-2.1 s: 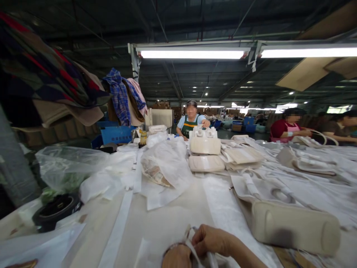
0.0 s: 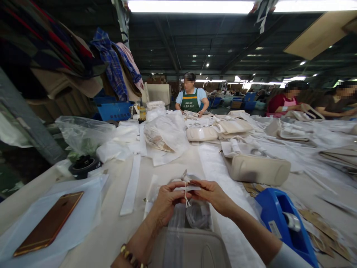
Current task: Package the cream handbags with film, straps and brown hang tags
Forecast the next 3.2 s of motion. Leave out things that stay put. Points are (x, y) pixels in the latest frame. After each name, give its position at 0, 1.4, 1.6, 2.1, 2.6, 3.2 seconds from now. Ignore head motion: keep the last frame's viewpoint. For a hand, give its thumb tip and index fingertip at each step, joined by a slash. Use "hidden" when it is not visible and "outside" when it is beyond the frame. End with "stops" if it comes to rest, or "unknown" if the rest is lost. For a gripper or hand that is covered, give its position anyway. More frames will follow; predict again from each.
cream handbag with wrapped handles: (187, 234) (185, 240) (179, 239) (182, 247) stops
brown hang tag with string: (183, 196) (188, 194) (186, 193) (192, 206) hidden hidden
left hand: (188, 192)/(187, 185) (190, 192)/(196, 192) (188, 185)/(193, 187) (188, 215)/(194, 212) (191, 183)/(193, 184) (177, 183)/(174, 164)
right hand: (194, 188)/(188, 184) (189, 192)/(184, 189) (195, 182)/(190, 181) (196, 189)/(190, 181) (195, 181)/(193, 187) (215, 181)/(215, 183)

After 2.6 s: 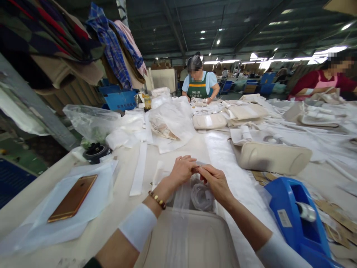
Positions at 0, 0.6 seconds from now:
left hand: (196, 170)/(198, 171) (181, 170)/(177, 151)
right hand: (199, 168)/(197, 174) (221, 169)/(221, 170)

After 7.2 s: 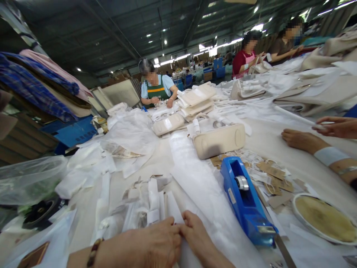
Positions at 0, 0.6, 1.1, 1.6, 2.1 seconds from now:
cream handbag with wrapped handles: (150, 234) (139, 246) (141, 224) (142, 217) (143, 219)
white foam sheet: (176, 216) (172, 227) (167, 217) (163, 210) (161, 209)
left hand: (172, 261)/(168, 261) (139, 192)/(140, 200) (138, 195)/(134, 207) (134, 198)/(136, 207) (139, 198)/(139, 206)
right hand: (181, 230)/(182, 228) (174, 228)/(175, 232) (167, 224)/(170, 224) (160, 208)/(163, 214) (160, 205)/(160, 210)

